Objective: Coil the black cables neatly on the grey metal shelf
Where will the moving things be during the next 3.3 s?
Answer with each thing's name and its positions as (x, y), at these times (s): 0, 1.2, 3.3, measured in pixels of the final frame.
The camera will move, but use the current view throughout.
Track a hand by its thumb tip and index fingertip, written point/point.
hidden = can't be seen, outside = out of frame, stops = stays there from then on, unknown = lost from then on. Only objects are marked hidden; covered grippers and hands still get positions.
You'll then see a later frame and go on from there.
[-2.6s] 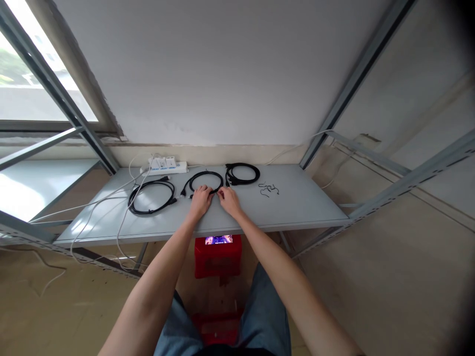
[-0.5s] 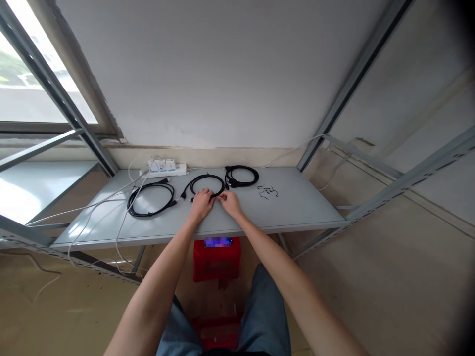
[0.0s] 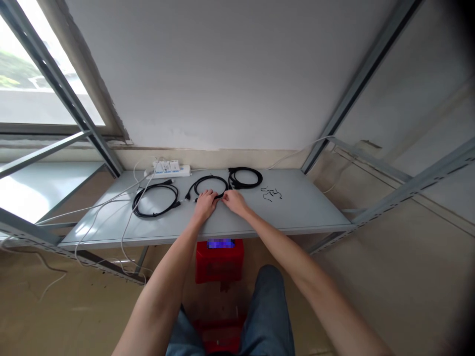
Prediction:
black twist tie: (221, 198) (221, 197) (278, 196)
right hand: (223, 199)/(223, 200) (224, 199)/(224, 202) (278, 199)/(278, 193)

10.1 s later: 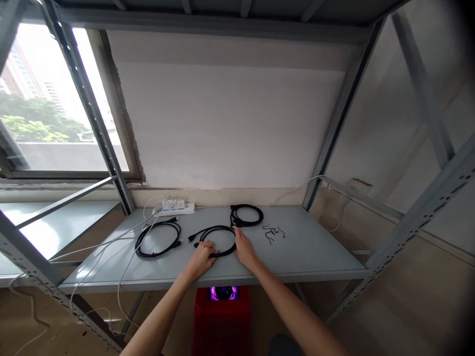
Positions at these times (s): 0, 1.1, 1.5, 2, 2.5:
coiled black cable: (217, 240) (211, 232) (210, 230) (211, 230) (211, 226)
left hand: (218, 250)/(213, 260) (199, 227)/(199, 227) (198, 220)/(205, 217) (209, 234)/(214, 228) (214, 240)/(217, 240)
right hand: (238, 245)/(232, 226) (232, 237)/(224, 238) (224, 241)/(219, 241) (219, 243)/(217, 242) (225, 235)/(223, 232)

